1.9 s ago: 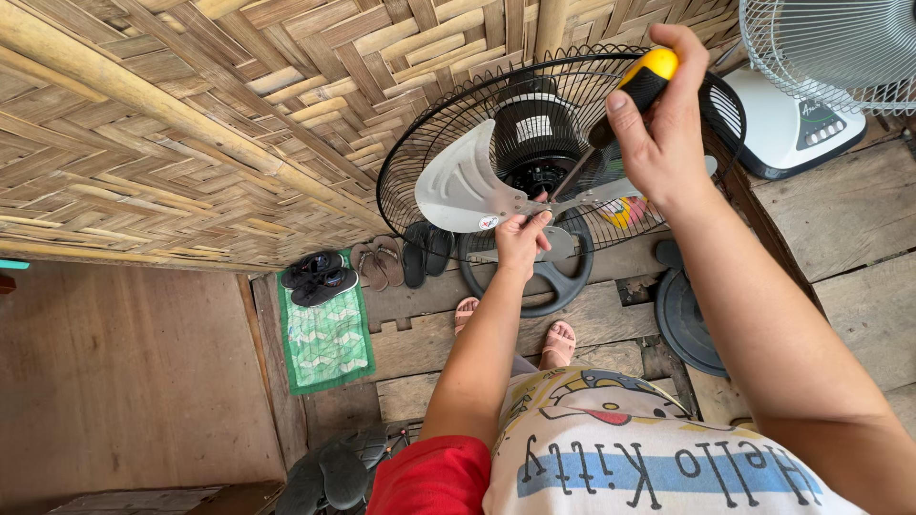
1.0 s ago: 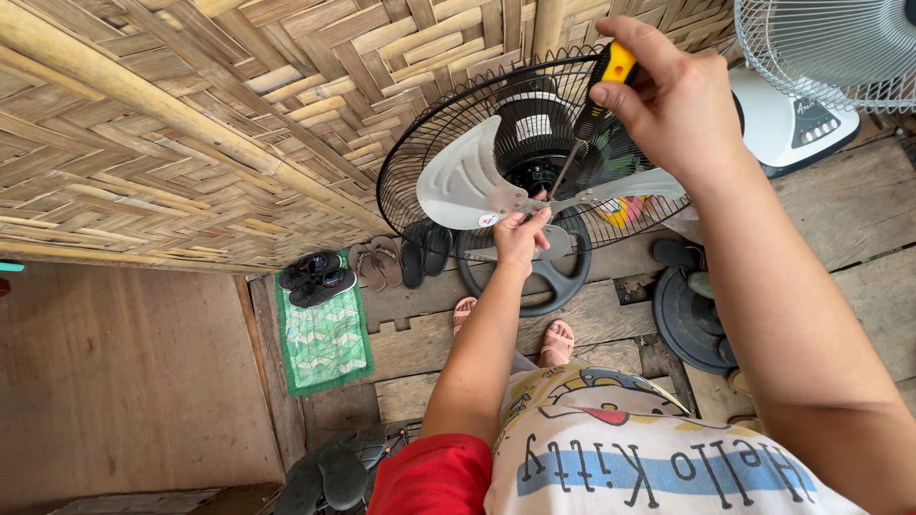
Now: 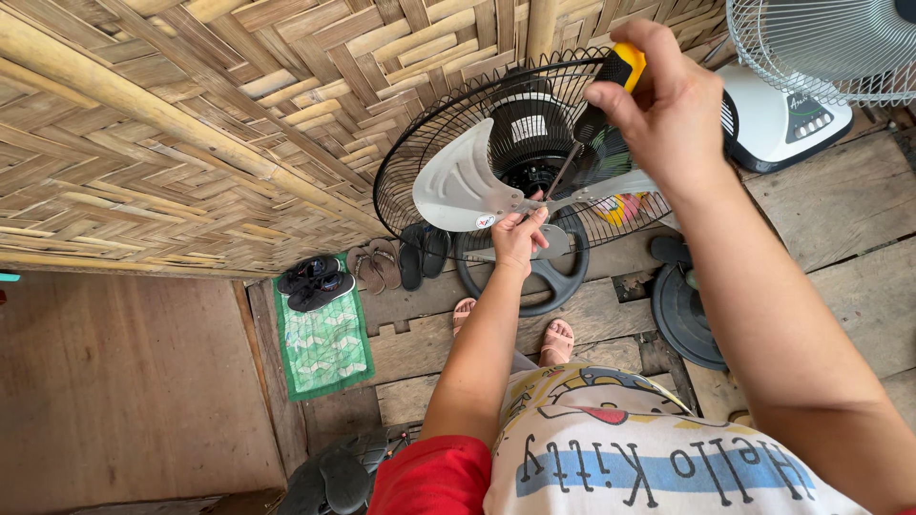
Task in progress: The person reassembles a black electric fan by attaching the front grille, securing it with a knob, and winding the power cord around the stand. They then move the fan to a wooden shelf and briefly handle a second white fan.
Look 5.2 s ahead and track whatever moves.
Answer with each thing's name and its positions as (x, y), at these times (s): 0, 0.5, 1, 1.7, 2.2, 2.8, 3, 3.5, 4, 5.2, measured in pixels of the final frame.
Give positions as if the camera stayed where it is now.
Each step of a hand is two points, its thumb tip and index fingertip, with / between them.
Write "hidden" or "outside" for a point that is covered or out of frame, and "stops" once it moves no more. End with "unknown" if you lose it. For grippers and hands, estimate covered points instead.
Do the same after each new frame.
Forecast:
yellow and black screwdriver: (593, 116) (595, 117) (588, 112) (601, 110) (593, 111) (587, 119) (599, 111) (604, 115) (625, 131) (741, 105)
silver three-blade fan propeller: (521, 202) (523, 202) (521, 199) (526, 203) (524, 205) (523, 205) (525, 204) (528, 203) (530, 196) (538, 188)
left hand: (544, 208)/(540, 195) (545, 210)/(542, 195) (544, 207)/(541, 191) (551, 199)/(549, 193) (555, 206)/(549, 199) (553, 206)/(547, 198) (555, 205)/(547, 198) (554, 205)/(546, 196) (554, 198)/(549, 194) (536, 191)/(528, 196)
right hand: (588, 89)/(619, 28) (591, 95)/(641, 46) (587, 98)/(625, 33) (583, 91)/(624, 46) (563, 108)/(578, 46) (564, 111)/(559, 52) (573, 94)/(589, 55) (587, 71)/(614, 61) (615, 99)/(643, 40) (740, 44)/(779, 16)

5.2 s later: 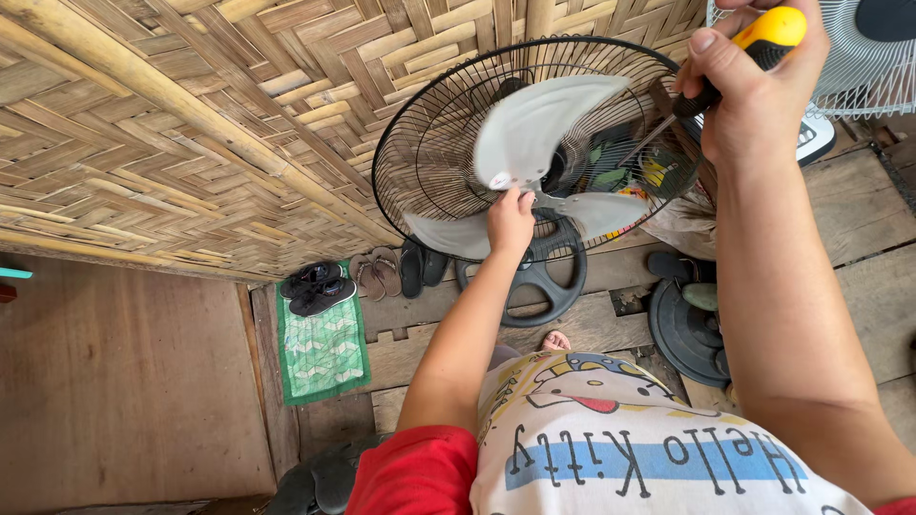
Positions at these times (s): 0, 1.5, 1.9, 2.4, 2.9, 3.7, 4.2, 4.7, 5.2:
yellow and black screwdriver: (704, 94) (719, 152) (628, 285) outside outside outside outside stops
left hand: (532, 193)/(524, 198) (560, 229)/(557, 230) (595, 278)/(608, 278) outside outside outside outside outside outside
right hand: (699, 40)/(731, 16) (703, 112)/(739, 98) (600, 268)/(636, 266) outside outside outside outside outside outside

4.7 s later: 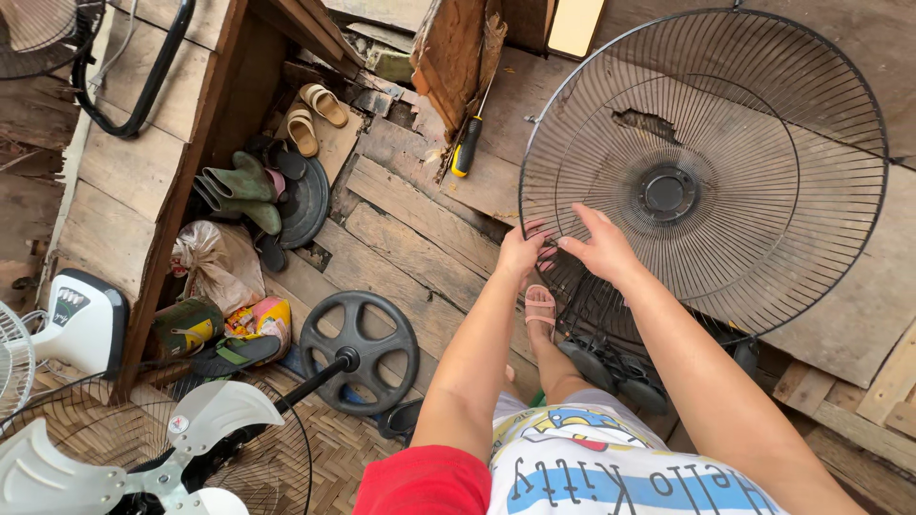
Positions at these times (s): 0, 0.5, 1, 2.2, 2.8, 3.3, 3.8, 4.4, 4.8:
black wire front fan grille: (684, 186) (626, 229) (260, 284) outside outside outside outside (60, 367) (108, 394)
left hand: (541, 235)/(545, 223) (462, 277)/(473, 254) (252, 380)/(237, 364) (179, 330)/(176, 321) (169, 318)/(160, 296) (115, 367)/(145, 344) (54, 420)/(93, 394) outside/(32, 397) outside
right hand: (563, 242)/(576, 205) (466, 267)/(481, 211) (207, 411)/(153, 369) outside outside (16, 46)/outside outside (3, 378)/outside outside

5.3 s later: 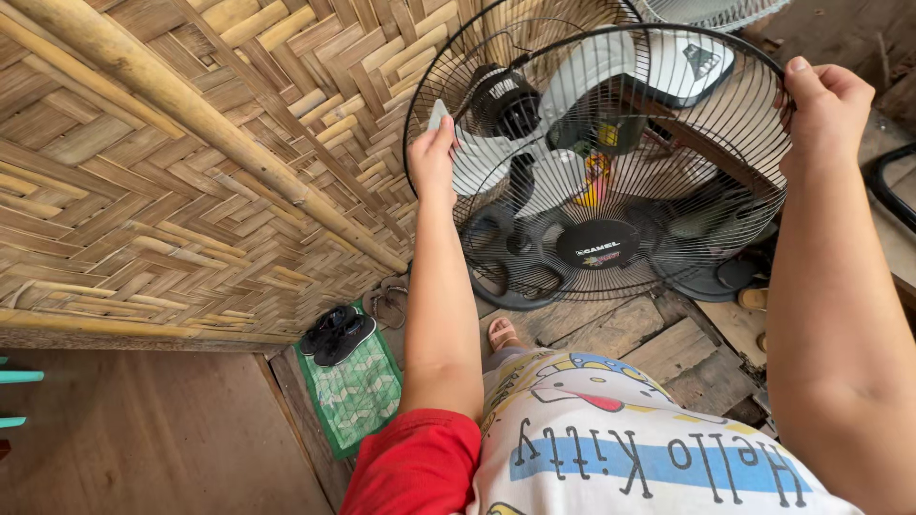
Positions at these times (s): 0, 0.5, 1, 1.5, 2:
black wire front fan grille: (608, 179) (562, 133) (550, 117) stops
left hand: (444, 119)/(456, 142) (427, 40)/(426, 78) (439, 38)/(427, 70) (445, 39)/(431, 67) (448, 39)/(432, 65)
right hand: (797, 67)/(785, 84) (718, 44)/(709, 53) (675, 34)/(670, 45) (662, 32)/(657, 45) (663, 36)/(657, 50)

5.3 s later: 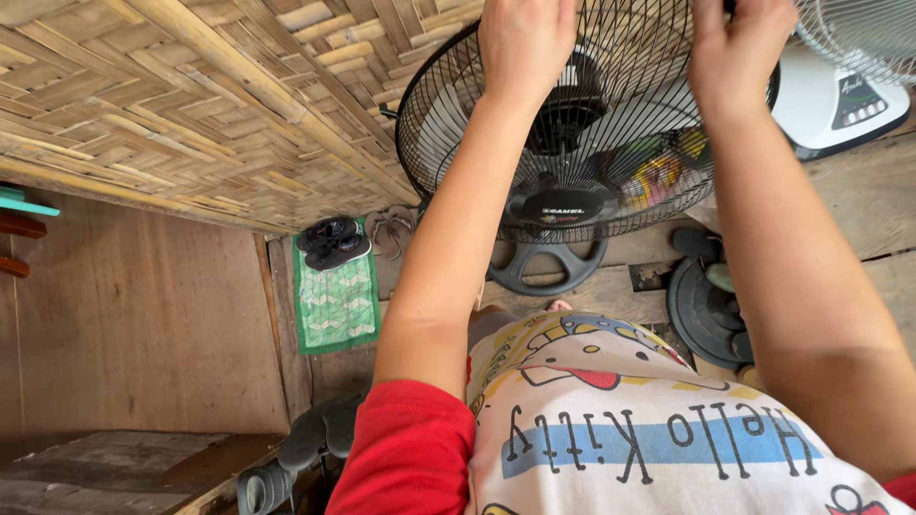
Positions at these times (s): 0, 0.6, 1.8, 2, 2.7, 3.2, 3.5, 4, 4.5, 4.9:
black wire front fan grille: (580, 126) (573, 140) (574, 133) (569, 127) (576, 132) (567, 138) (556, 142) stops
black stand fan: (564, 112) (567, 105) (556, 106) (560, 100) (562, 102) (568, 97) (570, 97) (578, 94) stops
right hand: outside (613, 91)/(701, 1) (628, 83)/outside (627, 83)/outside (632, 90)/outside (762, 124)/(770, 121) (743, 142)/(735, 130) (735, 141)/(732, 131) (753, 133)/(729, 124) (759, 123)/(711, 122)

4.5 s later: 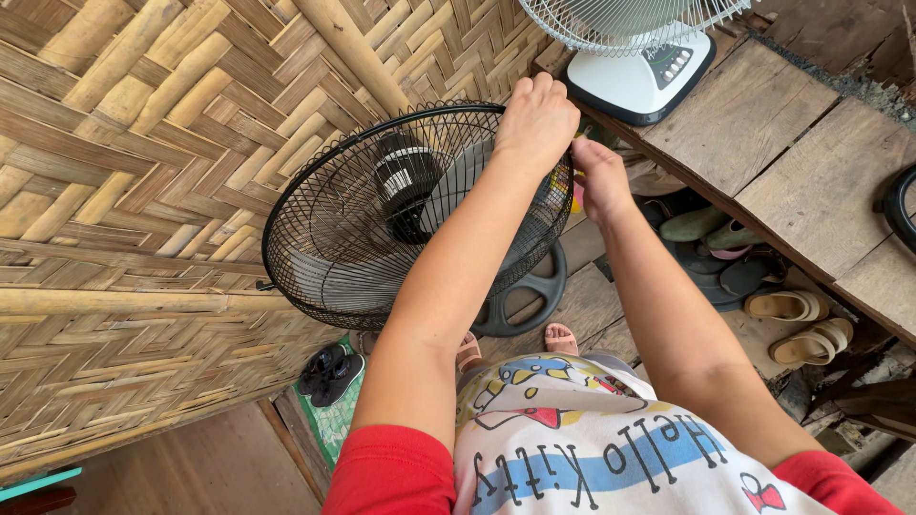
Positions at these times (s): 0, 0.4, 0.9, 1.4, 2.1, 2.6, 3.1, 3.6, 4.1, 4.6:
black wire front fan grille: (425, 229) (426, 229) (424, 230) (421, 230) (403, 254) (401, 253) (392, 247) (382, 243) (375, 251) (365, 254)
black stand fan: (411, 196) (412, 194) (409, 191) (407, 189) (372, 234) (356, 242) (324, 241) (286, 262) (268, 269) (244, 279)
left hand: (557, 121)/(554, 117) (561, 131)/(559, 125) (559, 128)/(558, 123) (561, 125)/(557, 120) (344, 139)/(342, 133) (276, 216)/(264, 196) (278, 241)/(280, 234) (325, 256)/(321, 245) (322, 266)/(310, 255) (311, 259)/(328, 245)
right hand: (580, 140)/(561, 140) (572, 137)/(546, 145) (565, 135)/(546, 143) (567, 132)/(555, 144) (439, 133)/(429, 104) (388, 161)/(356, 136) (270, 258)/(249, 245) (290, 244)/(285, 240) (302, 244)/(301, 243) (309, 243)/(307, 244)

